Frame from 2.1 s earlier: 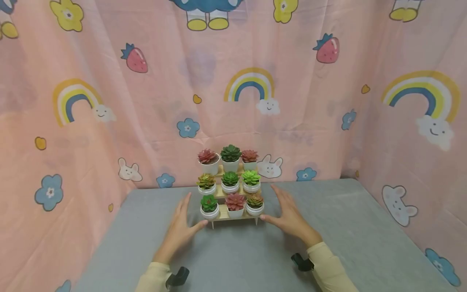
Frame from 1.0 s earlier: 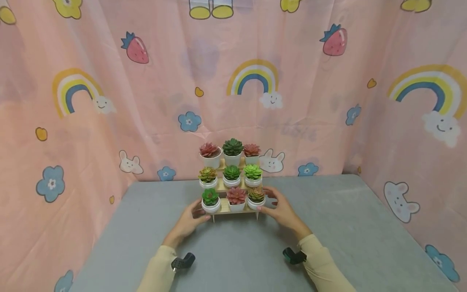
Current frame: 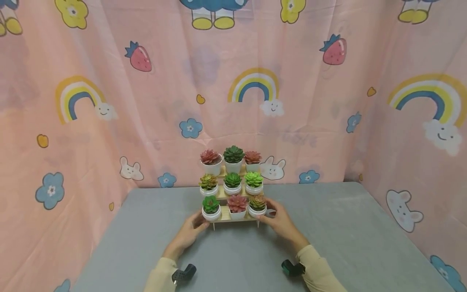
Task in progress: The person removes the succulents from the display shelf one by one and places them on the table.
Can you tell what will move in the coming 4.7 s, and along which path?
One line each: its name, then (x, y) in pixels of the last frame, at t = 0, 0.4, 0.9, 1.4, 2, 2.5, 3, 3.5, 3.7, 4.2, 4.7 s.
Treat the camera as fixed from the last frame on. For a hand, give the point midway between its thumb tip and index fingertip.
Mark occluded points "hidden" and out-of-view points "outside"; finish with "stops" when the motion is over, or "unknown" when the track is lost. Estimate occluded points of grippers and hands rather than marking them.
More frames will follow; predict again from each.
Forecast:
orange-green succulent in round white pot: (258, 206) (261, 207) (267, 206) (279, 202) (286, 200) (286, 206) stops
right hand: (264, 204) (268, 205) (273, 204) (285, 200) (291, 199) (293, 206) (294, 205) (288, 196) (278, 200) (259, 209) (250, 206)

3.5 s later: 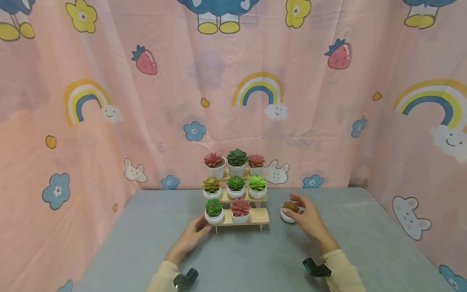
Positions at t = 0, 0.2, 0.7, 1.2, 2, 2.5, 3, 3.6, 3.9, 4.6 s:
red succulent in square white pot: (240, 211) (240, 211) (240, 211) (240, 211) (240, 211) (241, 210) (243, 211) (252, 216) (257, 217) (279, 208)
right hand: (292, 200) (282, 203) (262, 213) (253, 210) (250, 208) (250, 208) (251, 209) (260, 213) (265, 215) (287, 205)

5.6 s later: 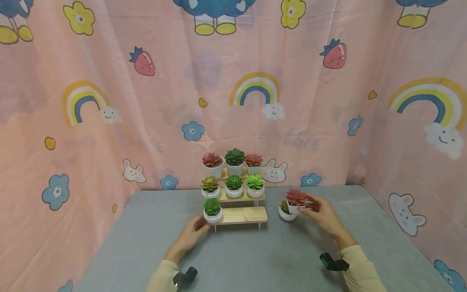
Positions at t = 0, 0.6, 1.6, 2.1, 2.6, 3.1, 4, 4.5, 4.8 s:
red succulent in square white pot: (296, 202) (305, 202) (310, 206) stops
right hand: (306, 199) (315, 199) (320, 205) (319, 208) (318, 208) (320, 204) (318, 195) (305, 198) (290, 205)

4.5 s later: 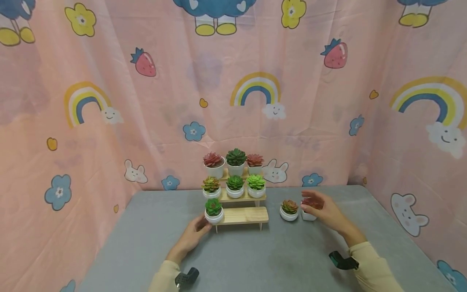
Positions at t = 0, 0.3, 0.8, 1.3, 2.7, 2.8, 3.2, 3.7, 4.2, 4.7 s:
green succulent with red center in round white pot: (214, 211) (214, 211) (214, 211) (214, 211) (213, 211) (214, 211) (218, 213) (233, 219) (257, 218) (268, 216)
right hand: (306, 198) (291, 205) (268, 210) (242, 208) (221, 208) (221, 209) (225, 212) (241, 217) (263, 216) (274, 214)

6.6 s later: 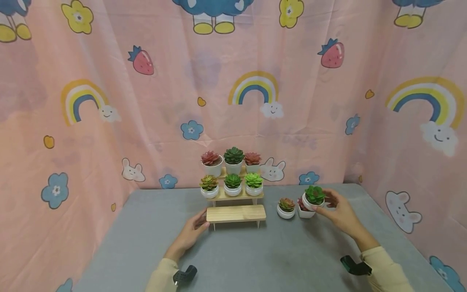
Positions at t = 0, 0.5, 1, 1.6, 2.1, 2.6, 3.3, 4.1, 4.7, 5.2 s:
green succulent with red center in round white pot: (314, 198) (325, 196) (331, 199) (330, 204) stops
right hand: (321, 196) (332, 194) (339, 197) (337, 203) (337, 205) (337, 205) (343, 195) (319, 184) (287, 185) (268, 184)

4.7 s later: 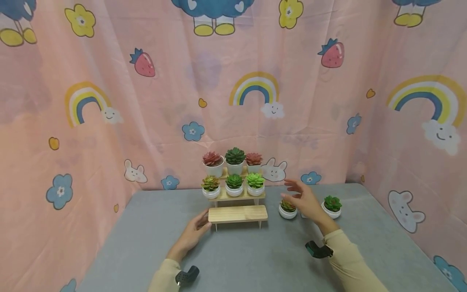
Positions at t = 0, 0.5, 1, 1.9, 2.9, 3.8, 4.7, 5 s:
lime-green succulent in round white pot: (255, 184) (255, 184) (256, 184) (257, 186) (269, 192) (281, 208) (295, 227) (295, 228)
right hand: (289, 186) (270, 184) (264, 183) (263, 185) (275, 190) (287, 207) (301, 225) (302, 225)

